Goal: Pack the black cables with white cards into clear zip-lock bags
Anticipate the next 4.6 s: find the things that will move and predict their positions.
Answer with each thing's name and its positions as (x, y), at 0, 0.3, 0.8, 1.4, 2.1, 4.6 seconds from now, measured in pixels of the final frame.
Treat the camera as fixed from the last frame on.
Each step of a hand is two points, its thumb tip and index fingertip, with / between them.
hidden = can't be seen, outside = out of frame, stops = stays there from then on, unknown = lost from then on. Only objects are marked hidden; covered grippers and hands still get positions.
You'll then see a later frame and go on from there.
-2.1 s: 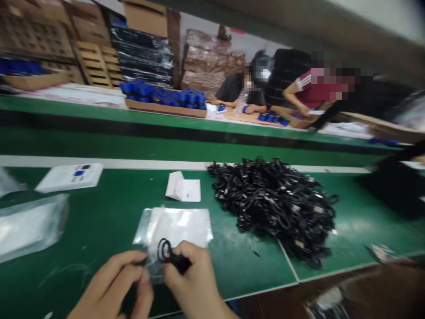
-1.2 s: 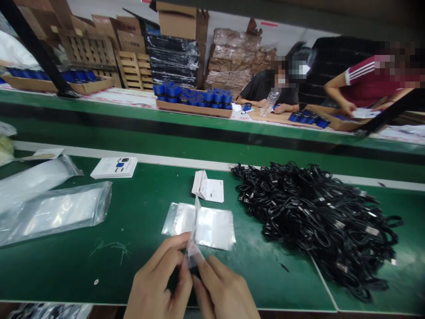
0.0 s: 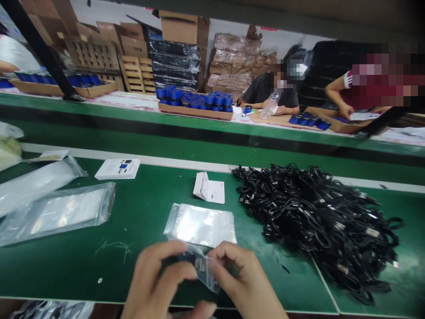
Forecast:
coiled black cable: (191, 263) (183, 266) (187, 269) (193, 273) (193, 266) hidden
clear zip-lock bag with card: (201, 267) (190, 276) (192, 271) (196, 274) (198, 258) hidden
left hand: (202, 287)/(189, 257) (201, 264)/(201, 259) (189, 244)/(192, 254) (187, 247)/(183, 265) (196, 260)/(204, 259) (201, 274)/(204, 256)
right hand: (208, 261)/(205, 271) (208, 258)/(204, 251) (208, 251)/(208, 262) (211, 250)/(217, 267) (200, 261)/(196, 263) (216, 259)/(203, 258)

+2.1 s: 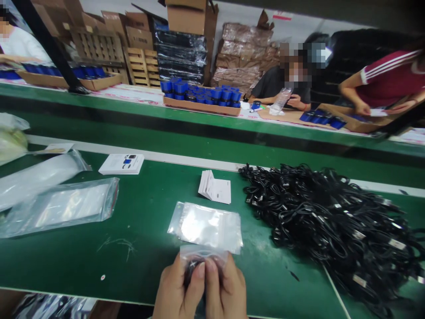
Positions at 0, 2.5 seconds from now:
left hand: (201, 265)/(209, 263) (206, 280)/(209, 258)
right hand: (205, 266)/(200, 266) (223, 265)/(208, 261)

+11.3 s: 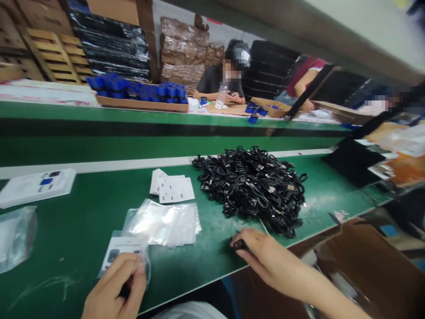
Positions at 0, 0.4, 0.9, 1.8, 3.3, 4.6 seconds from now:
clear zip-lock bag: hidden (116, 261) (129, 254) (136, 251) (141, 298) (150, 279)
white printed card: hidden (110, 262) (126, 251) (130, 247) (142, 309) (150, 293)
coiled black cable: (240, 245) (153, 273) (154, 282) (151, 272) (132, 304) (144, 292)
right hand: (237, 252)/(236, 256) (152, 281)/(142, 296) (153, 280)/(145, 287) (167, 297)/(139, 281) (149, 310)/(152, 269) (148, 282)/(148, 287)

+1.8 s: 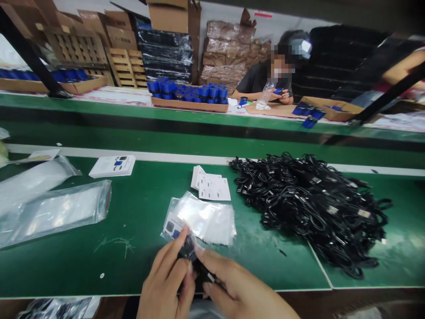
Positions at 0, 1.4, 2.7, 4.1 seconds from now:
clear zip-lock bag: (180, 235) (185, 278) (194, 265) (197, 281)
white printed card: (175, 229) (187, 288) (195, 277) (198, 286)
coiled black cable: (193, 258) (179, 281) (190, 274) (196, 284)
left hand: (183, 268)/(191, 272) (193, 267)/(188, 284) (176, 256)/(180, 253) (189, 262)/(190, 271)
right hand: (207, 287)/(184, 262) (195, 293)/(195, 256) (194, 266)/(191, 271) (206, 259)/(206, 272)

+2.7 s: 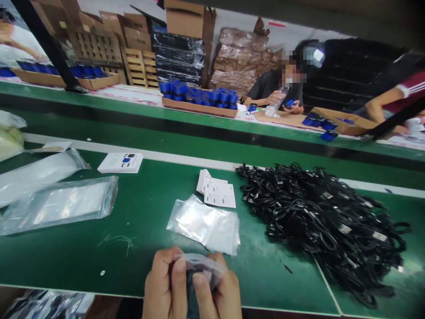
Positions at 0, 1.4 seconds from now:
clear zip-lock bag: (198, 272) (199, 290)
white printed card: (198, 285) (201, 295)
coiled black cable: (193, 282) (198, 292)
left hand: (181, 261)/(183, 258) (192, 269)/(193, 278)
right hand: (198, 274)/(193, 278) (209, 267)/(209, 281)

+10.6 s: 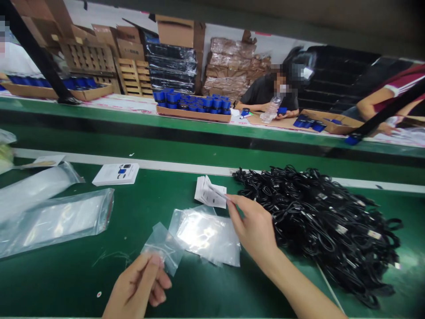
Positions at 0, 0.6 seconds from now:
clear zip-lock bag: (163, 248) (155, 230)
white printed card: (215, 190) (172, 280)
left hand: (167, 254)/(167, 268) (152, 249)/(154, 268)
right hand: (233, 205)/(224, 204) (199, 281)/(195, 292)

